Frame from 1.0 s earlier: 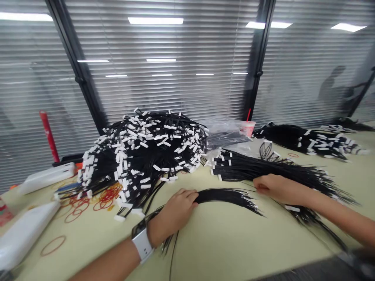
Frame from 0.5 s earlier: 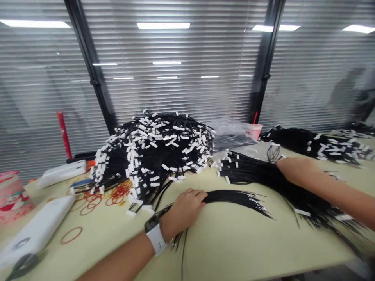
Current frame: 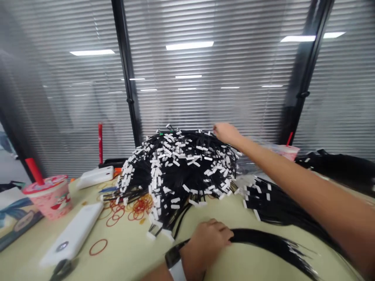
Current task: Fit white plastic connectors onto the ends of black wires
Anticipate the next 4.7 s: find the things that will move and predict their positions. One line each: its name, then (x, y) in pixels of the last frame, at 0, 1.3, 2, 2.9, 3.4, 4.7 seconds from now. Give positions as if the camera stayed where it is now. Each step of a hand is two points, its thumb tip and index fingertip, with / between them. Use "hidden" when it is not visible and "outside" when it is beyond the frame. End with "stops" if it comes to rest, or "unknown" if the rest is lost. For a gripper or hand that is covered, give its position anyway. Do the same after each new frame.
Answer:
black wire harness with white end: (227, 148) (245, 191) (211, 213) (226, 223) (231, 232) (229, 223)
left hand: (233, 243)/(232, 240) (221, 213)/(217, 196) (189, 214)/(192, 213) (195, 225)/(197, 224) (200, 238)/(202, 237) (198, 221)/(198, 220)
right hand: (215, 136)/(216, 132) (237, 179)/(233, 177) (231, 210)/(228, 209) (207, 256)/(201, 263) (212, 252)/(206, 255) (217, 223)/(212, 227)

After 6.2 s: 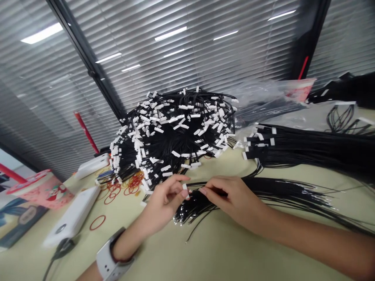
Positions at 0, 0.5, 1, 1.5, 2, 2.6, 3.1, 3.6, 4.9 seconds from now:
small white plastic connector: (185, 188) (190, 192) (191, 197) (196, 206) (194, 205) (191, 197) (188, 187) (190, 190) (192, 194)
left hand: (188, 190)/(190, 185) (195, 193)/(196, 194) (193, 189)/(195, 193) (198, 198)/(200, 205) (196, 195)/(200, 202) (193, 187)/(195, 190) (193, 185)/(193, 183) (193, 188)/(195, 186) (196, 191)/(197, 188)
right hand: (204, 187)/(213, 201) (203, 186)/(209, 197) (209, 180)/(207, 187) (203, 198)/(207, 202) (202, 196)/(205, 199) (203, 185)/(203, 193) (206, 183)/(207, 192) (207, 186)/(209, 195) (206, 191)/(209, 199)

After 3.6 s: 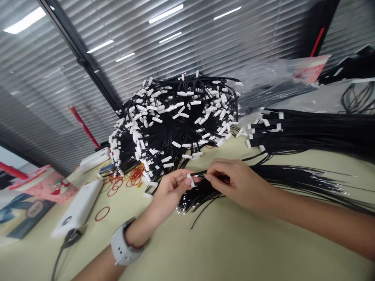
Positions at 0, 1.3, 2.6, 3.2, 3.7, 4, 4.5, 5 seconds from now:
small white plastic connector: (191, 180) (193, 184) (196, 191) (187, 176) (184, 176) stops
black wire harness with white end: (231, 164) (232, 168) (233, 171) (227, 166) (224, 161) (227, 161) stops
left hand: (194, 178)/(197, 176) (198, 181)/(199, 178) (202, 190)/(204, 187) (190, 176)/(193, 173) (189, 175)/(188, 175) stops
right hand: (209, 175)/(211, 185) (208, 180)/(211, 189) (209, 185)/(209, 194) (201, 196)/(203, 197) (209, 176)/(209, 183) (207, 175)/(211, 181) (207, 173)/(209, 181) (208, 176)/(210, 185)

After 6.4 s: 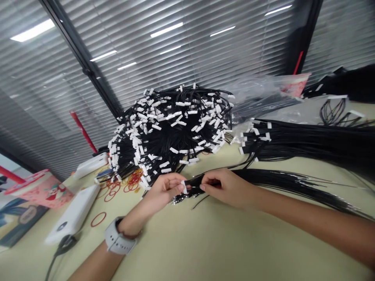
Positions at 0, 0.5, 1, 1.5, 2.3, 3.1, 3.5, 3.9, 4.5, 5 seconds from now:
small white plastic connector: (184, 187) (184, 187) (184, 186) (186, 187) (187, 190) (191, 193) stops
left hand: (191, 186)/(189, 185) (191, 185)/(189, 186) (190, 185)/(189, 185) (192, 186)/(191, 187) (193, 189)/(192, 188) (198, 192)/(196, 189) (199, 191)/(196, 190) (199, 192)/(196, 190) (199, 194)/(197, 192) (197, 191)/(193, 188)
right hand: (202, 186)/(206, 193) (200, 188)/(206, 195) (201, 188)/(206, 195) (201, 188)/(203, 196) (201, 190)/(204, 199) (205, 194)/(208, 201) (206, 192)/(210, 200) (208, 193)/(211, 199) (205, 193)/(209, 201) (201, 194)/(202, 201)

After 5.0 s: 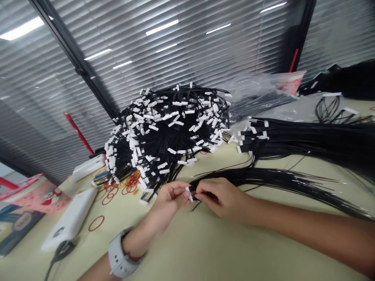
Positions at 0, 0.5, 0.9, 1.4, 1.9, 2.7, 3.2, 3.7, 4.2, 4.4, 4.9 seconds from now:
small white plastic connector: (189, 194) (188, 191) (189, 190) (193, 197) (190, 193) (190, 191) (192, 192) (192, 193) (191, 193) (191, 194) (186, 187)
left hand: (196, 194)/(192, 190) (196, 189)/(191, 188) (196, 189)/(192, 187) (195, 195)/(198, 195) (194, 192)/(195, 189) (194, 189)/(193, 187) (196, 192)/(196, 188) (196, 191)/(195, 188) (196, 191)/(194, 189) (198, 194)/(195, 191) (191, 186)/(190, 183)
right hand: (200, 196)/(202, 204) (199, 188)/(200, 195) (203, 187)/(205, 194) (208, 194)/(210, 202) (204, 190)/(206, 196) (203, 189)/(205, 194) (204, 188)/(205, 194) (205, 189)/(205, 196) (203, 190)/(204, 196) (201, 192)/(203, 198) (201, 188)/(198, 188)

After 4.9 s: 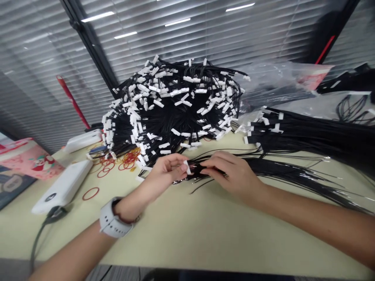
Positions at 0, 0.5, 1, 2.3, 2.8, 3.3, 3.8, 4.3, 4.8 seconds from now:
small white plastic connector: (187, 167) (189, 172) (190, 173) (193, 177) (185, 165) (190, 170) (189, 169) (186, 168) (184, 169)
black wire harness with white end: (224, 152) (226, 158) (227, 159) (228, 160) (222, 155) (226, 159) (226, 157) (224, 156) (223, 155)
left hand: (193, 166)/(191, 164) (194, 170)/(193, 167) (195, 173)/(194, 170) (197, 177)/(198, 173) (188, 164)/(188, 162) (194, 173)/(195, 168) (193, 173)/(195, 169) (190, 171)/(190, 167) (191, 170)/(190, 166)
right hand: (203, 169)/(200, 169) (202, 172)/(201, 175) (202, 173)/(201, 179) (201, 174)/(202, 183) (208, 181)/(203, 183) (211, 176)/(209, 183) (220, 176)/(212, 182) (207, 167)/(209, 174) (209, 165)/(213, 174)

